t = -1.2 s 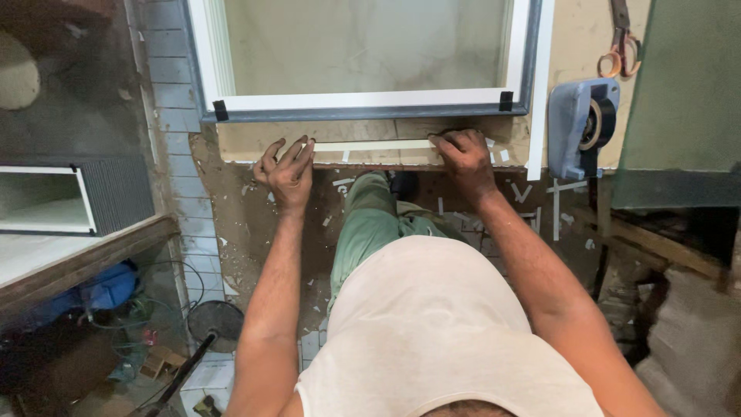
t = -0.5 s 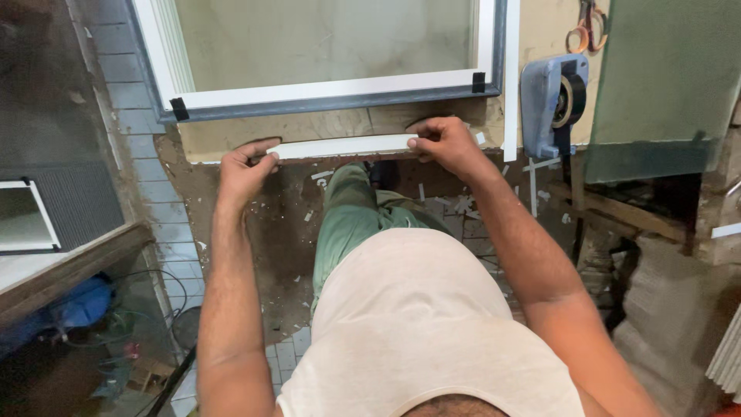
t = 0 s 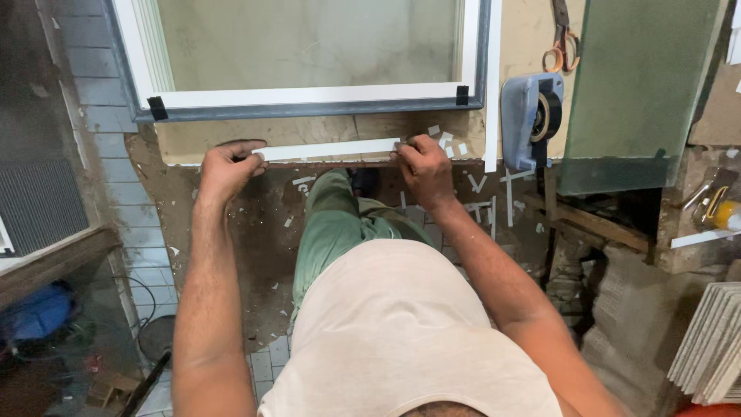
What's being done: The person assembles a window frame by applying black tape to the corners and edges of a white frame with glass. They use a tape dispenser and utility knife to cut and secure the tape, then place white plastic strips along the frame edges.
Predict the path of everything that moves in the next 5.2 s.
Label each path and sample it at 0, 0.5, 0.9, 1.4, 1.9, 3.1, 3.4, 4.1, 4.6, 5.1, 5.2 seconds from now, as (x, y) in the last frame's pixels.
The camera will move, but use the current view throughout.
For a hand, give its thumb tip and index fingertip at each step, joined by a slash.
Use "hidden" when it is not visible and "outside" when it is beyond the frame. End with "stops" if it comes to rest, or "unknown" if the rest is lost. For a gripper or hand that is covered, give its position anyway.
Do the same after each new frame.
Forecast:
teal and red utility knife: hidden hidden hidden hidden hidden hidden hidden (409, 229) (400, 171) stops
left hand: (259, 156)/(262, 145) (259, 152)/(240, 143) (259, 156)/(247, 150) (258, 156)/(250, 150) (307, 158)/(290, 136) (381, 154)/(386, 135) stops
right hand: (397, 155)/(401, 150) (395, 150)/(398, 155) (395, 152)/(399, 154) (393, 152)/(398, 154) (396, 149)/(398, 152) outside outside (419, 216)/(415, 197) (394, 168)/(403, 145) stops

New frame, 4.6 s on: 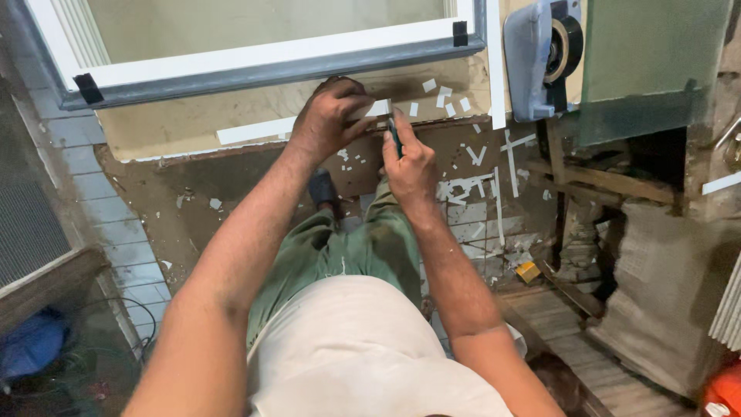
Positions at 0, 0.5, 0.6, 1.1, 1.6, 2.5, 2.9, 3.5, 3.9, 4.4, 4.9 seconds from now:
right hand: (388, 133)/(395, 105) (385, 135)/(393, 104) (385, 133)/(391, 101) (386, 138)/(391, 108) (389, 150)/(394, 118) (386, 138)/(390, 107) (388, 138)/(392, 107) (390, 147)/(397, 117) (386, 136)/(391, 104) (388, 144)/(392, 112) (395, 138)/(403, 107)

